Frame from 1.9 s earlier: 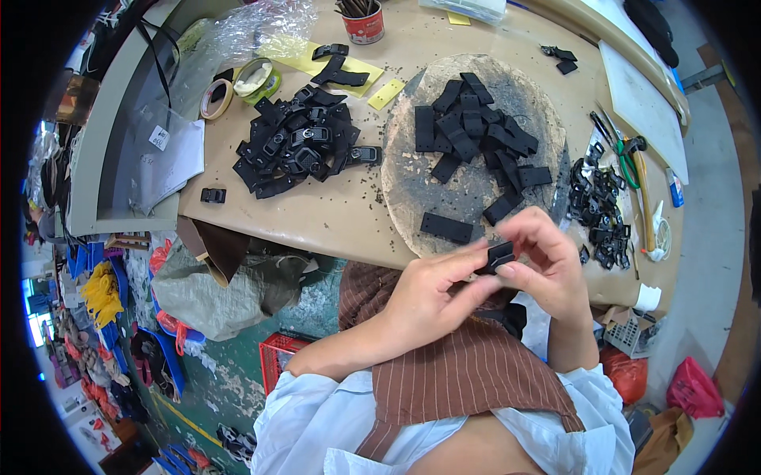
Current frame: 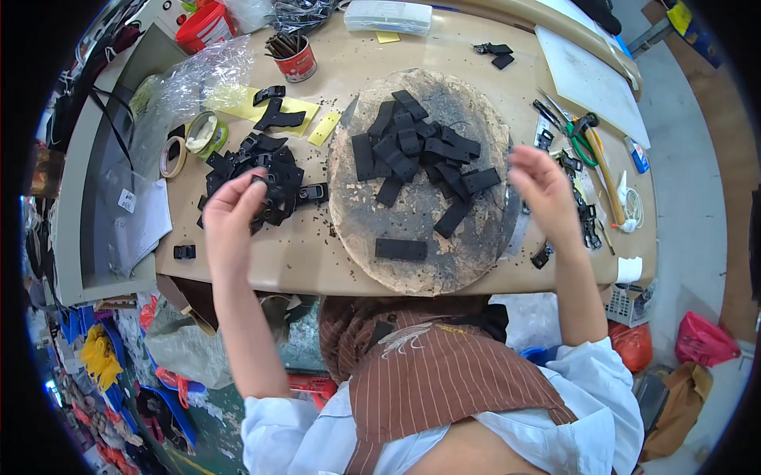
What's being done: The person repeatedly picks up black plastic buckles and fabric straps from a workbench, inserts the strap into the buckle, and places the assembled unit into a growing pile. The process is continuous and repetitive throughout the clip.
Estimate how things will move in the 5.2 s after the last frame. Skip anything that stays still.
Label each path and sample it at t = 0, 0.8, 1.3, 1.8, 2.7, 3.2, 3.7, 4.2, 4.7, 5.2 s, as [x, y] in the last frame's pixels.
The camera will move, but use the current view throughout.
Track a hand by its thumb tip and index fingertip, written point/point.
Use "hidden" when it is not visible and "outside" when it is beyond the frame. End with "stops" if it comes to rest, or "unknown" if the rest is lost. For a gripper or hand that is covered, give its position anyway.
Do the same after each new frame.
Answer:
black plastic buckle: [545, 141] [545, 141] [547, 143] [541, 146] [428, 299] [439, 305] [453, 313] [464, 268] [430, 285] [453, 274]
black fabric strap: hidden hidden hidden hidden hidden hidden hidden hidden [427, 232] [449, 252]
left hand: [264, 192]/[258, 177] outside outside outside [423, 290]/[431, 280] [432, 304]/[438, 292] [446, 311]/[448, 303] [394, 180]/[408, 163] [423, 241]/[433, 221] [444, 276]/[453, 259]
right hand: [509, 185]/[510, 158] [554, 140]/[557, 129] [553, 142]/[556, 124] [559, 138]/[558, 130] [451, 309]/[443, 295] [457, 315]/[437, 283] [470, 321]/[459, 300] [495, 284]/[498, 262] [471, 287]/[481, 267] [470, 274]/[476, 257]

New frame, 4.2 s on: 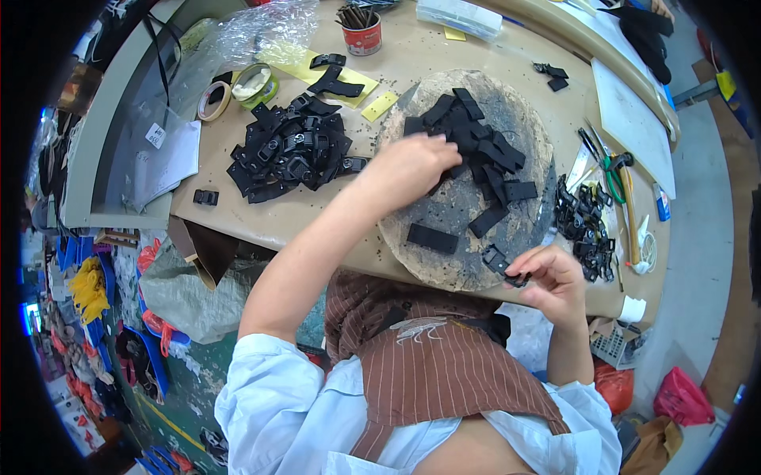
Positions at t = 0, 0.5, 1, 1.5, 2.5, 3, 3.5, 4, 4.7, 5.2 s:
black plastic buckle: [504, 266] [482, 272] [497, 268] [493, 271] [485, 264] [467, 248] [306, 153] hidden hidden hidden
black fabric strap: hidden [474, 226] [493, 249] [494, 256] [480, 257] [460, 237] [300, 159] hidden hidden hidden
black plastic buckle: hidden hidden hidden hidden hidden hidden [568, 194] [566, 194] [480, 245] [480, 276]
left hand: [442, 171]/[458, 157] [466, 233]/[478, 217] [477, 272]/[487, 258] [477, 284]/[489, 260] [464, 269]/[466, 258] [440, 236]/[446, 225] [324, 158]/[301, 135] [471, 251]/[473, 233] [471, 239]/[486, 233] [474, 271]/[482, 262]
right hand: [519, 291]/[527, 270] [502, 287]/[519, 269] [501, 275]/[512, 260] [500, 277]/[508, 257] [505, 262]/[505, 248] [484, 259]/[483, 244] [568, 203]/[575, 183] [567, 206]/[571, 191] [489, 273]/[487, 253] [489, 289]/[487, 252]

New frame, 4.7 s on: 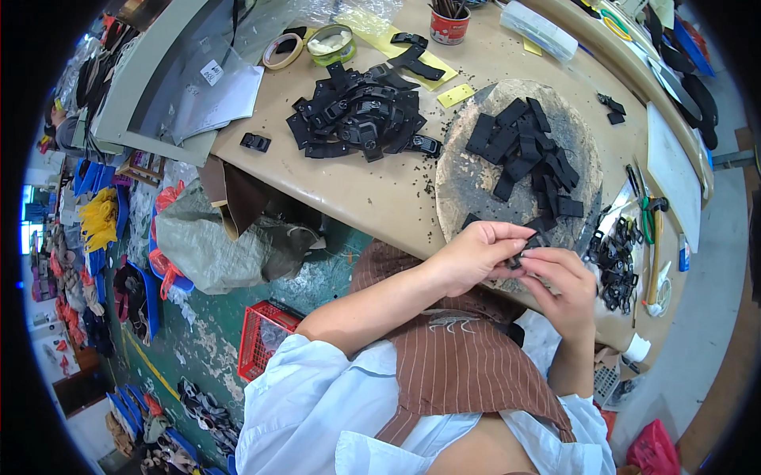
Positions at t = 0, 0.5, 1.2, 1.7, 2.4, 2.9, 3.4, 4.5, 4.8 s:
black plastic buckle: [529, 248] [524, 276] [513, 251] [511, 285] [547, 285] [536, 286] [541, 279] [535, 269] [534, 260]
black fabric strap: [472, 221] [472, 221] [472, 221] [472, 221] [499, 242] [514, 232] [535, 241] [527, 268] [525, 253]
left hand: [522, 240]/[534, 239] [520, 271]/[527, 265] [515, 255]/[520, 242] [495, 295]/[504, 245] [487, 250]/[502, 228] [507, 230]/[518, 221] [517, 254]/[528, 236] [514, 289]/[521, 270] [512, 264]/[512, 242]
right hand: [532, 276]/[536, 256] [532, 291]/[538, 255] [507, 281]/[523, 271] [512, 305]/[510, 271] [549, 306]/[560, 283] [535, 304]/[554, 282] [542, 302]/[560, 288] [536, 277]/[541, 255] [547, 268]/[549, 256]

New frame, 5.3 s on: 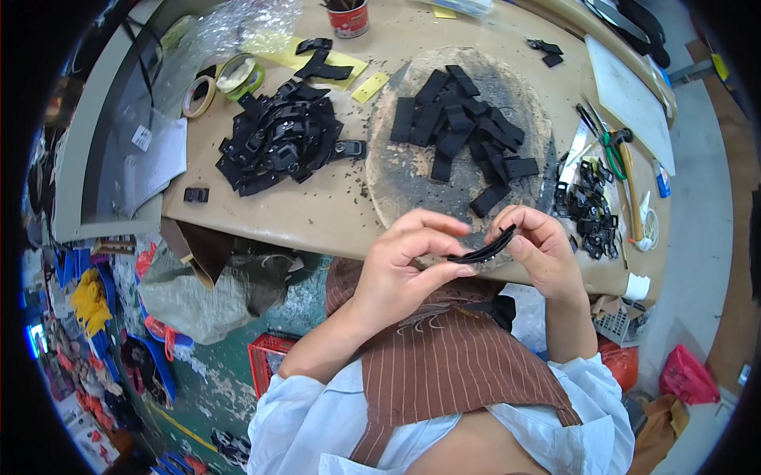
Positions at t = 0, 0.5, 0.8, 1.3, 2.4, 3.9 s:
black plastic buckle: [485, 254] [478, 267] [471, 254] [447, 242] [351, 149] [351, 149]
black fabric strap: [483, 248] [476, 259] [465, 243] [443, 236] [346, 176] [346, 176]
black plastic buckle: hidden hidden hidden hidden [479, 252] [542, 229]
left hand: [460, 266]/[459, 254] [458, 270]/[458, 250] [453, 251]/[448, 238] [425, 240]/[416, 231] [468, 247]/[478, 238] [441, 133]/[463, 122]
right hand: [506, 240]/[500, 233] [505, 267]/[503, 255] [497, 263]/[491, 253] [494, 229]/[487, 214] [489, 266]/[487, 244] [565, 245]/[566, 224]

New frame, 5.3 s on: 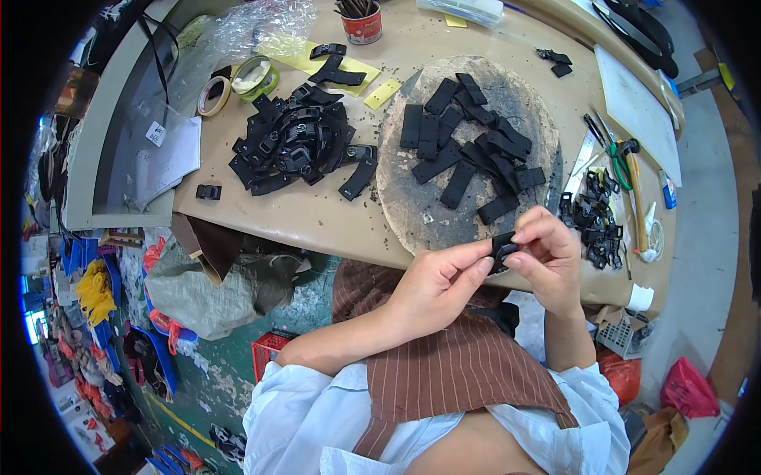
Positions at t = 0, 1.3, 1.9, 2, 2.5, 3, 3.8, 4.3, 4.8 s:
black plastic buckle: [504, 255] [475, 243] hidden hidden hidden hidden hidden hidden hidden
black fabric strap: [502, 242] [470, 233] hidden hidden hidden hidden hidden hidden hidden
black plastic buckle: hidden [570, 201] [569, 210] [551, 209] [480, 293] [475, 259] [502, 293] [503, 282] [491, 261]
black fabric strap: [436, 163] [436, 163] [436, 163] [436, 163] [436, 163] [436, 163] [436, 163] [442, 171] [479, 211]
left hand: [487, 268]/[500, 244] [456, 237]/[458, 221] [397, 184]/[381, 152] [475, 236]/[472, 193] [482, 276]/[491, 279] [481, 250]/[482, 238] [492, 257]/[488, 250] [452, 186]/[450, 180] [468, 220]/[477, 212]
right hand: [507, 261]/[514, 240] [498, 250]/[499, 233] [580, 203]/[580, 193] [567, 209]/[568, 197] [492, 297]/[488, 276] [491, 264]/[497, 237] [527, 297]/[530, 282] [515, 294]/[524, 269] [507, 272]/[522, 254]

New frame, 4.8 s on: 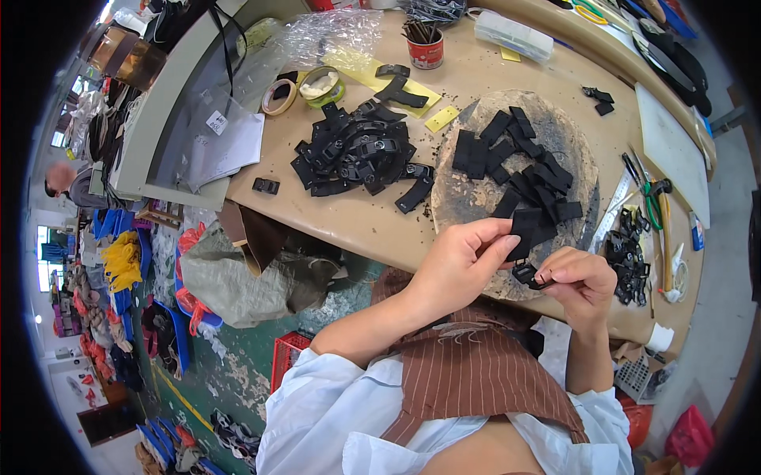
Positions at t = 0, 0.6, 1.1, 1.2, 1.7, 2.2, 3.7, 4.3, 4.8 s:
black plastic buckle: [529, 277] [526, 275] [526, 269] [527, 270] [529, 275] [523, 268] [525, 259] [396, 158] [377, 173]
black fabric strap: [523, 233] [522, 236] [527, 250] [529, 254] [530, 263] [521, 263] [514, 253] [394, 168] [377, 184]
left hand: [511, 242]/[519, 236] [509, 244]/[518, 238] [512, 265]/[524, 248] [511, 270]/[524, 252] [515, 279]/[527, 257] [514, 284]/[521, 254] [508, 259]/[510, 245] [393, 147]/[381, 139] [461, 206]/[447, 174]
right hand: [540, 292]/[555, 276] [539, 284]/[555, 270] [531, 280]/[541, 262] [531, 281]/[542, 263] [535, 281]/[546, 264] [530, 274]/[528, 250] [542, 263]/[545, 254] [591, 286]/[601, 253] [604, 283]/[608, 265]

